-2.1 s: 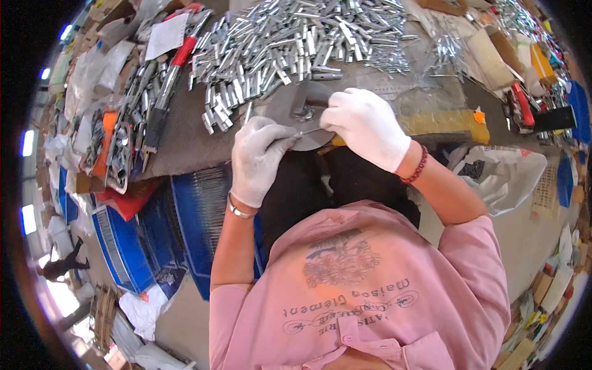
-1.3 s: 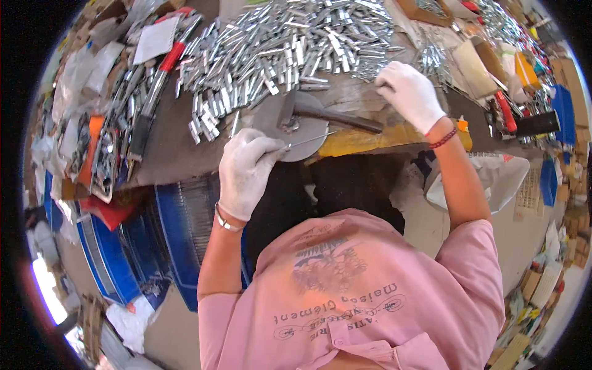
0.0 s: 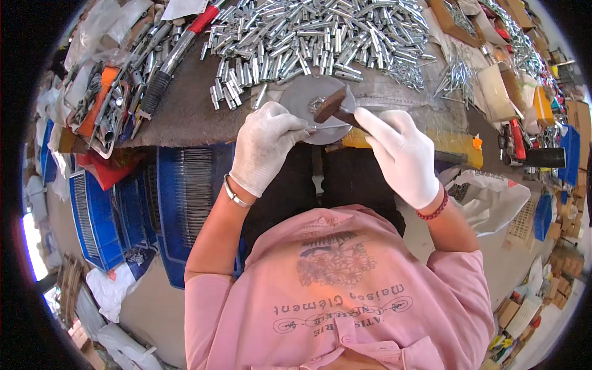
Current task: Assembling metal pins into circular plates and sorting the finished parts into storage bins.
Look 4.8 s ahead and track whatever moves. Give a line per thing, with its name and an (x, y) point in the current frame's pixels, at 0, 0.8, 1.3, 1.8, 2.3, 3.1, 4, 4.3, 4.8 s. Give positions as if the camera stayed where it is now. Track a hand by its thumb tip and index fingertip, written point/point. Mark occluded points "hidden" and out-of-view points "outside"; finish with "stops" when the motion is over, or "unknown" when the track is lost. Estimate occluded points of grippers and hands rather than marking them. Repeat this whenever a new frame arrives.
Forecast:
hammer with dark handle: (346, 115) (344, 101) stops
metal socket with thin rod: (314, 128) (314, 136) (295, 147) (192, 181) hidden hidden hidden hidden hidden
short silver metal socket: hidden hidden hidden hidden hidden (206, 108) (309, 128) stops
thin metal rod: hidden hidden hidden hidden hidden hidden (343, 124) (328, 128) (328, 128)
left hand: (303, 137)/(301, 130) (299, 134)/(298, 120) (296, 152)/(275, 124) (195, 183)/(185, 184) (186, 180)/(179, 186) (216, 116)/(209, 102) (302, 132)/(302, 127) stops
right hand: (373, 140)/(360, 112) (340, 165)/(342, 158) (317, 185)/(311, 165) (366, 134)/(354, 111) (361, 140)/(347, 121) (408, 128)/(405, 118) (353, 128)/(349, 126) stops

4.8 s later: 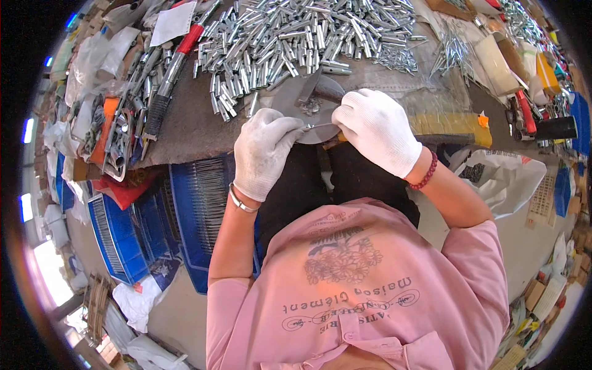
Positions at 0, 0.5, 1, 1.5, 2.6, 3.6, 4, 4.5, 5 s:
hammer with dark handle: (331, 92) (331, 92) (331, 92) (331, 92) (342, 102) stops
short silver metal socket: (304, 128) (300, 131) (300, 130) (305, 129) (304, 127) (303, 128) (278, 137) (205, 200) hidden
thin metal rod: (324, 125) (316, 126) (329, 122) (331, 121) (335, 123) (322, 154) (304, 166) hidden hidden
left hand: (299, 133)/(298, 126) (294, 135)/(295, 127) (296, 136)/(296, 127) (300, 135)/(297, 127) (299, 134)/(297, 126) (290, 144)/(281, 119) (288, 155)/(266, 132) (207, 201)/(198, 203) (197, 189)/(192, 195)
right hand: (346, 125)/(344, 124) (336, 126)/(333, 122) (415, 74)/(413, 72) (358, 104)/(353, 99) (368, 119)/(351, 94) (334, 169)/(331, 161) (320, 181)/(311, 160) (354, 129)/(338, 111) (338, 146)/(330, 135)

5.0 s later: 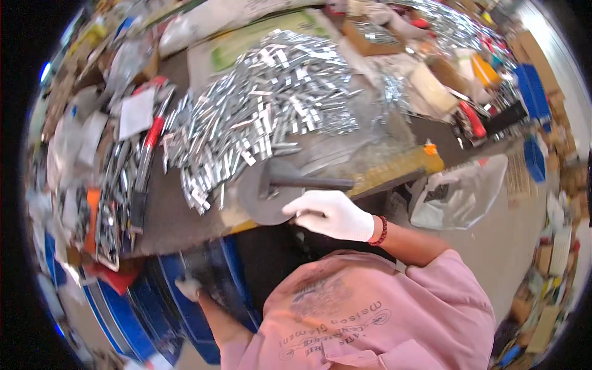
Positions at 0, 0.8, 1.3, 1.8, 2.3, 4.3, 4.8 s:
bunch of thin metal rods: (392, 91) (392, 91) (378, 81) (383, 122) stops
left hand: (184, 271)/(181, 277) (187, 193)/(166, 182) (195, 197)/(177, 181) (197, 194)/(178, 179) (197, 195)/(180, 177) (199, 195)/(182, 177) (209, 208)/(203, 200)
right hand: (302, 220)/(293, 212) (370, 102)/(369, 101) (368, 67)/(383, 66) (381, 108)/(383, 107) (386, 84)/(388, 83) (387, 79)/(385, 80) (321, 195)/(312, 193)

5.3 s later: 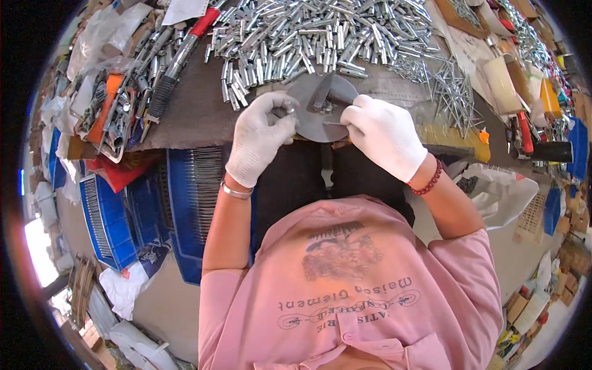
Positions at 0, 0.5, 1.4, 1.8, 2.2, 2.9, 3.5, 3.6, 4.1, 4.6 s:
hammer with dark handle: (342, 98) (342, 98) (342, 98) (342, 98) (342, 98) (342, 98) (342, 98) (342, 98) (342, 98) (356, 108)
short silver metal socket: (290, 111) (312, 122) (316, 126) (309, 130) (312, 129) stops
thin metal rod: (333, 123) (332, 124) (328, 125) (338, 127) (341, 127) (347, 125) (334, 126) (333, 126) (334, 127) (345, 125)
left hand: (293, 116)/(292, 101) (310, 127)/(310, 119) (307, 131)/(311, 122) (300, 135)/(307, 127) (304, 134)/(309, 126) (304, 133)/(312, 124) (305, 130)/(311, 122) (305, 130)/(310, 122) (308, 131)/(311, 124) (302, 132)/(308, 125)
right hand: (354, 124)/(352, 124) (353, 128)/(349, 124) (345, 127)/(341, 125) (396, 94)/(393, 91) (409, 80)/(405, 80) (406, 82)/(405, 81) (332, 128)/(331, 124) (330, 128)/(329, 125) (331, 130)/(330, 127) (375, 127)/(361, 101)

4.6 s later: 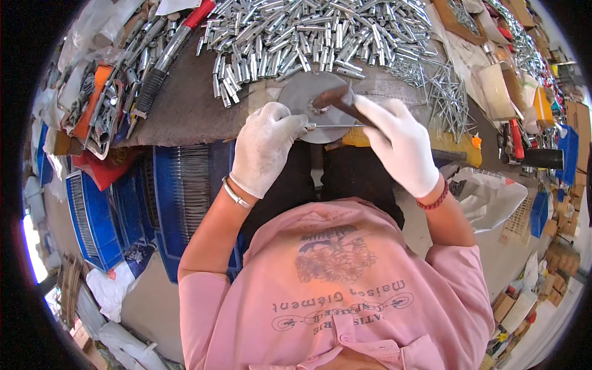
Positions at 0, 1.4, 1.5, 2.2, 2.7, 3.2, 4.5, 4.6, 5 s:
short silver metal socket: (308, 127) (280, 127) (244, 131) hidden hidden hidden hidden hidden hidden
thin metal rod: (339, 126) (305, 165) (274, 165) hidden hidden hidden hidden hidden hidden
short silver metal socket: hidden hidden hidden hidden hidden (259, 93) (297, 126) (298, 128) (304, 126)
thin metal rod: hidden hidden hidden hidden hidden (435, 109) (325, 126) (323, 128) (320, 126)
left hand: (295, 131)/(301, 124) (285, 149)/(265, 124) (250, 152)/(235, 132) (186, 183)/(179, 185) (229, 104)/(213, 86) (257, 102)/(263, 82) (298, 133)/(298, 124) stops
right hand: (370, 128)/(358, 102) (323, 176)/(312, 151) (341, 156)/(326, 125) (356, 137)/(340, 116) (346, 145)/(331, 130) (442, 109)/(442, 105) (345, 129)/(342, 128) (344, 130)/(341, 129) (339, 131)/(336, 128)

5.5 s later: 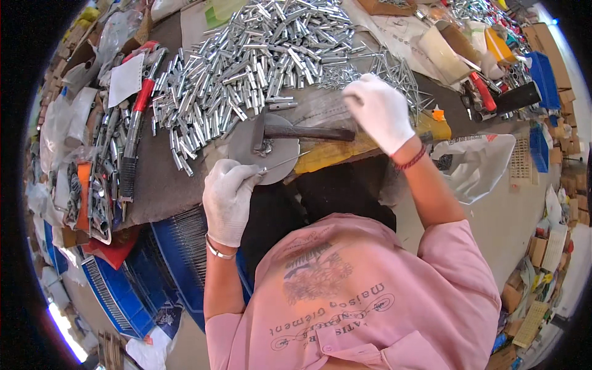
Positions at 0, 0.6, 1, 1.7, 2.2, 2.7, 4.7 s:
hammer with dark handle: (294, 132) (294, 132) (294, 132) (294, 132) (292, 134) (283, 141) (291, 129)
thin metal rod: (289, 160) (290, 157) (276, 165) (285, 161) (292, 158) (288, 161) hidden
left hand: (256, 178)/(254, 172) (259, 176)/(257, 171) (260, 176)/(259, 171) (260, 172)/(257, 167) (261, 177)/(257, 171) (259, 178)/(257, 172) (172, 231)/(169, 235)
right hand: (346, 98)/(345, 98) (349, 90)/(352, 89) (275, 153)/(259, 152) (262, 173)/(237, 160) (320, 143)/(299, 124) (311, 153)/(289, 136) (310, 155)/(296, 147)

